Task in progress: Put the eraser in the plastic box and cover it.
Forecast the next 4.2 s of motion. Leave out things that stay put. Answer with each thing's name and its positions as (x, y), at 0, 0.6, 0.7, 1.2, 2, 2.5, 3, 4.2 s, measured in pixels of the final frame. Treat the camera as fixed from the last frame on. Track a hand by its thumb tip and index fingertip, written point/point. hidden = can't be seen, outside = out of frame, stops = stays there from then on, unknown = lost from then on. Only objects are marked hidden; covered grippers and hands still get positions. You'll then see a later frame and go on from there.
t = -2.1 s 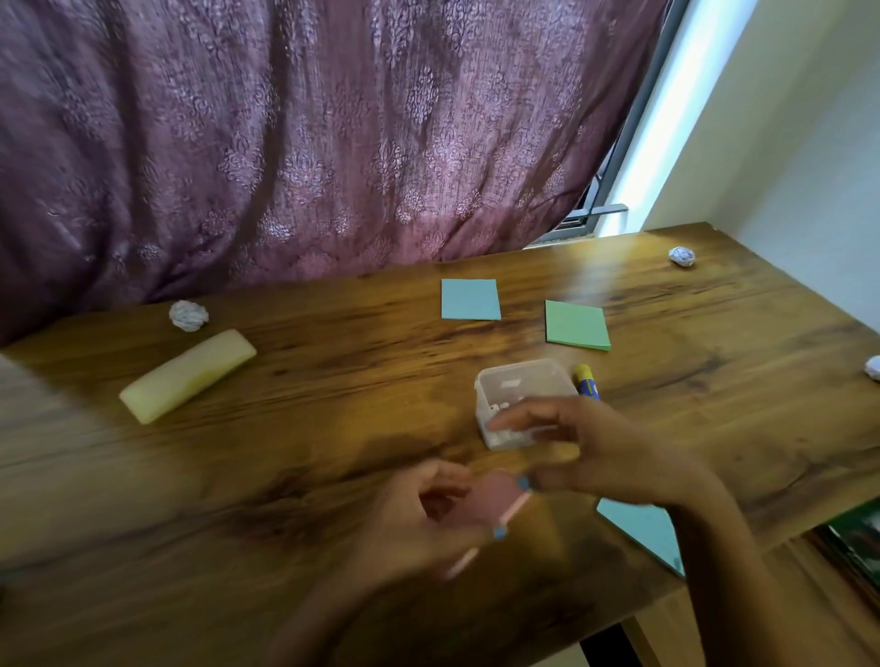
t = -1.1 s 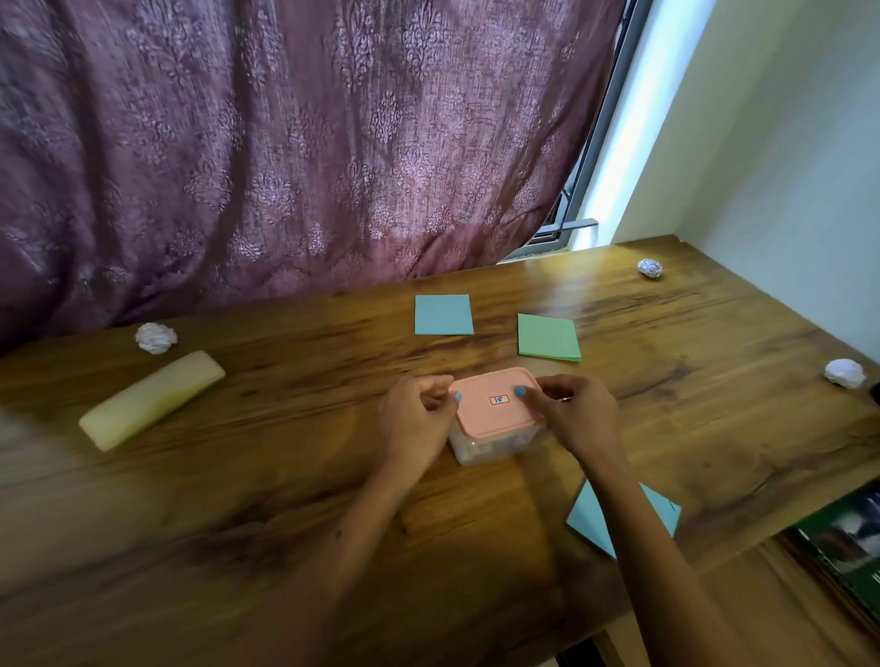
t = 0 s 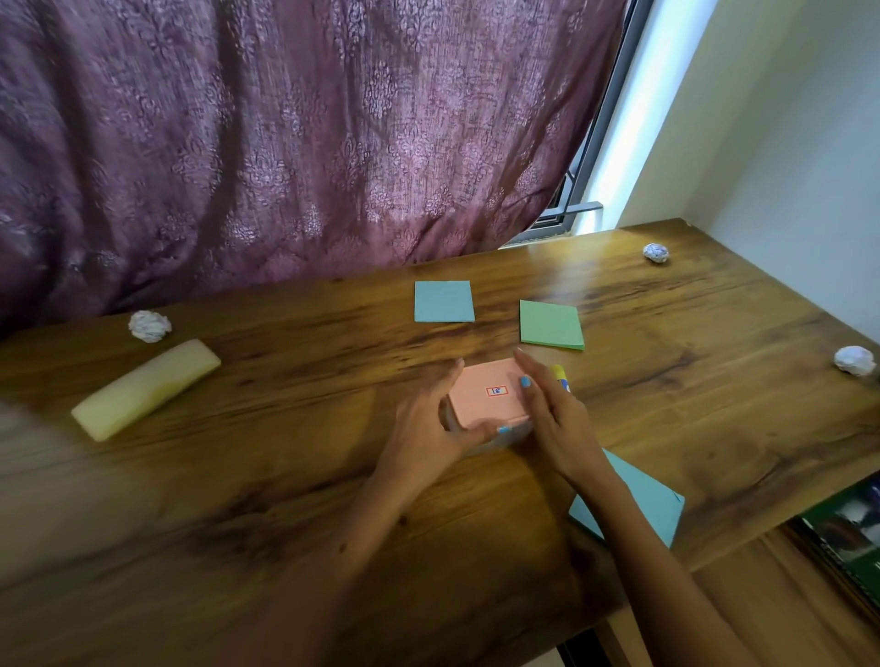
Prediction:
pink plastic lid: (494, 392) (493, 392) (494, 392) (499, 402) (777, 649) outside outside outside
clear plastic box: (505, 435) (514, 444) (519, 454) (504, 509) hidden hidden hidden outside
left hand: (501, 422)/(459, 356) (502, 424)/(456, 357) (505, 428)/(451, 354) (461, 433)/(452, 417) outside outside outside outside
right hand: (524, 383)/(516, 351) (522, 382)/(518, 349) (530, 380)/(533, 346) (551, 414)/(540, 402) outside/(849, 635) outside outside outside

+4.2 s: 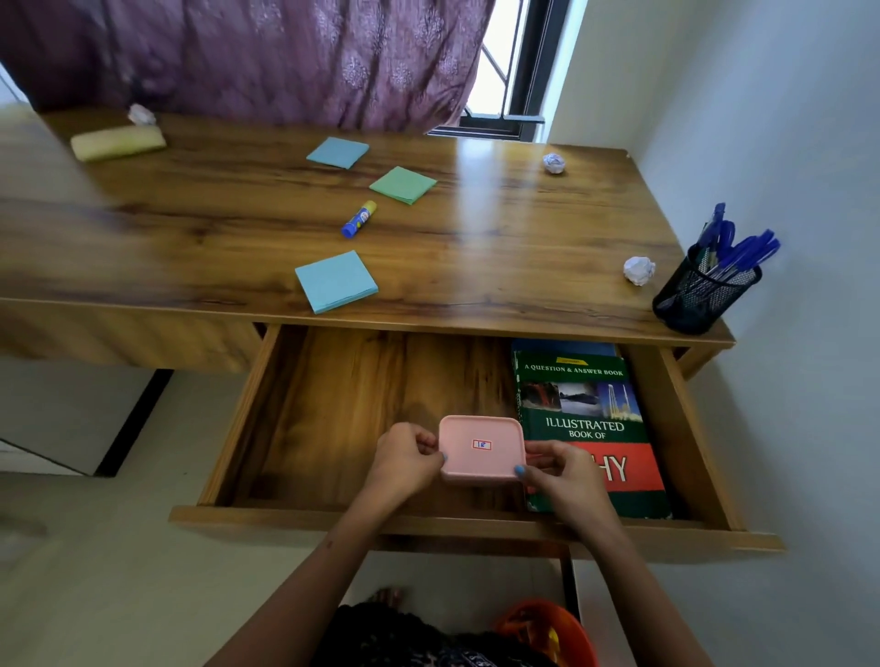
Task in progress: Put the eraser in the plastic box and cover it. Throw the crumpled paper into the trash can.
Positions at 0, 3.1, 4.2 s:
wooden drawer: (461, 433) (475, 406) (471, 394)
left hand: (443, 450)/(435, 437) (343, 309)/(365, 311) (333, 307)/(350, 310)
right hand: (516, 466)/(519, 445) (603, 346)/(586, 356) (606, 351)/(580, 363)

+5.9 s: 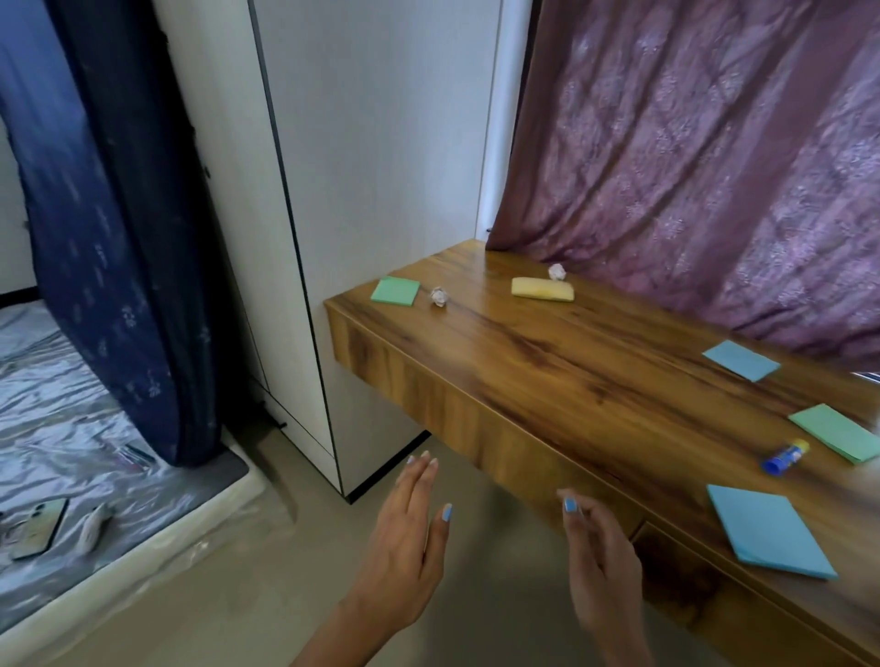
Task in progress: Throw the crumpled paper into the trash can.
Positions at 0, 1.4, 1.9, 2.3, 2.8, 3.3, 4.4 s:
crumpled paper ball: (439, 296) (440, 285) (474, 260) (495, 243) (516, 246) (601, 329) outside
crumpled paper ball: (557, 272) (557, 272) (557, 272) (568, 273) (587, 273) (699, 423) hidden
left hand: (449, 510)/(438, 453) (455, 292)/(448, 282) (479, 257)/(483, 253) (498, 240)/(502, 236) (522, 245)/(529, 241) (627, 339)/(629, 334) unknown
right hand: (566, 501)/(557, 485) (498, 267)/(499, 262) (534, 254)/(541, 249) (550, 274)/(547, 272) (587, 260)/(583, 253) (717, 390)/(709, 390) unknown

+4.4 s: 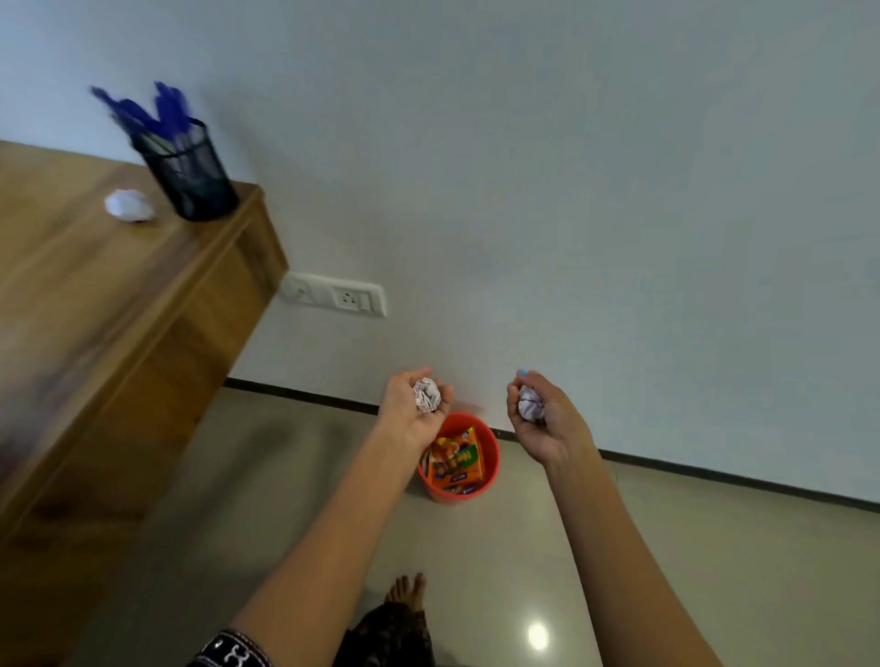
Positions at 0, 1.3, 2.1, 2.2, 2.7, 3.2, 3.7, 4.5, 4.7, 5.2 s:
crumpled paper ball: (426, 395) (426, 466) stops
crumpled paper ball: (531, 403) (439, 460) stops
crumpled paper ball: (129, 205) (129, 205) (129, 205) (129, 205) (129, 205) (129, 205) (109, 191) outside outside (18, 181)
left hand: (427, 377)/(436, 370) (439, 442)/(444, 444) (340, 394)/(351, 391) (297, 388)/(312, 375) outside outside outside outside outside outside
right hand: (515, 374)/(519, 375) (479, 446)/(473, 445) (423, 358)/(415, 361) (392, 334)/(379, 336) (144, 268)/(126, 272) (22, 240)/(35, 220) (84, 214)/(84, 188) outside outside outside

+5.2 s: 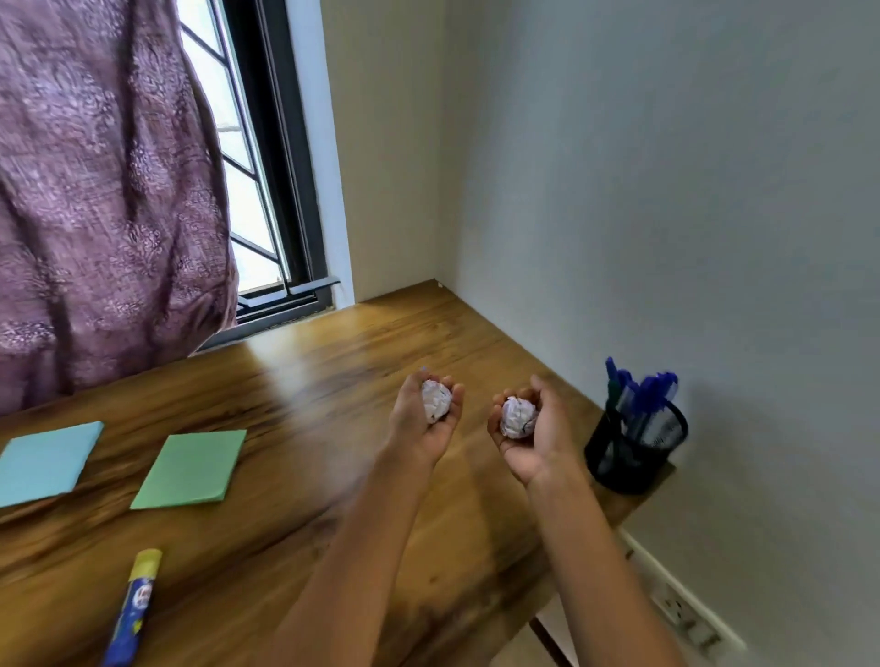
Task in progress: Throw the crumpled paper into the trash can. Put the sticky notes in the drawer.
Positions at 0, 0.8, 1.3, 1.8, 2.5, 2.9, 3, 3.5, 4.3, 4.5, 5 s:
crumpled paper ball: (435, 400) outside outside outside outside outside outside outside hidden hidden hidden
crumpled paper ball: (517, 417) outside outside outside outside outside outside hidden hidden hidden hidden
left hand: (433, 366)/(437, 376) outside outside outside outside outside outside outside unknown
right hand: (526, 374)/(525, 394) outside outside outside outside outside outside outside unknown

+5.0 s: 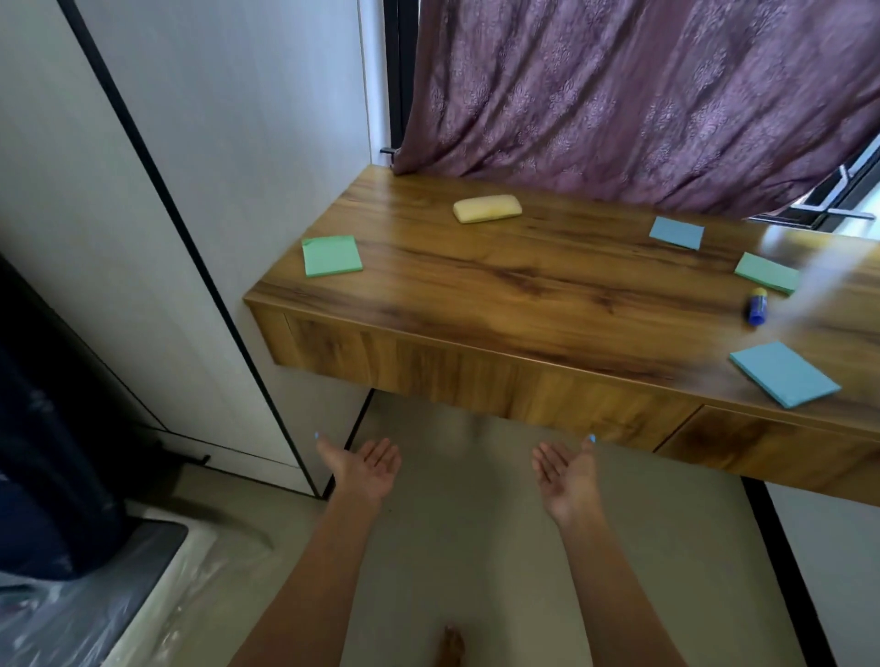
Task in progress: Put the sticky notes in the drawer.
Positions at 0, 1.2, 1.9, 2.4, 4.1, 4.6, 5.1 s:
wooden drawer: (474, 385) (463, 384) (471, 429) (455, 492) (454, 513) stops
left hand: (327, 428)/(379, 445) (327, 366)/(371, 390) unknown
right hand: (584, 436)/(547, 441) (600, 422)/(543, 424) (602, 520)/(541, 512) (613, 645)/(533, 620) unknown

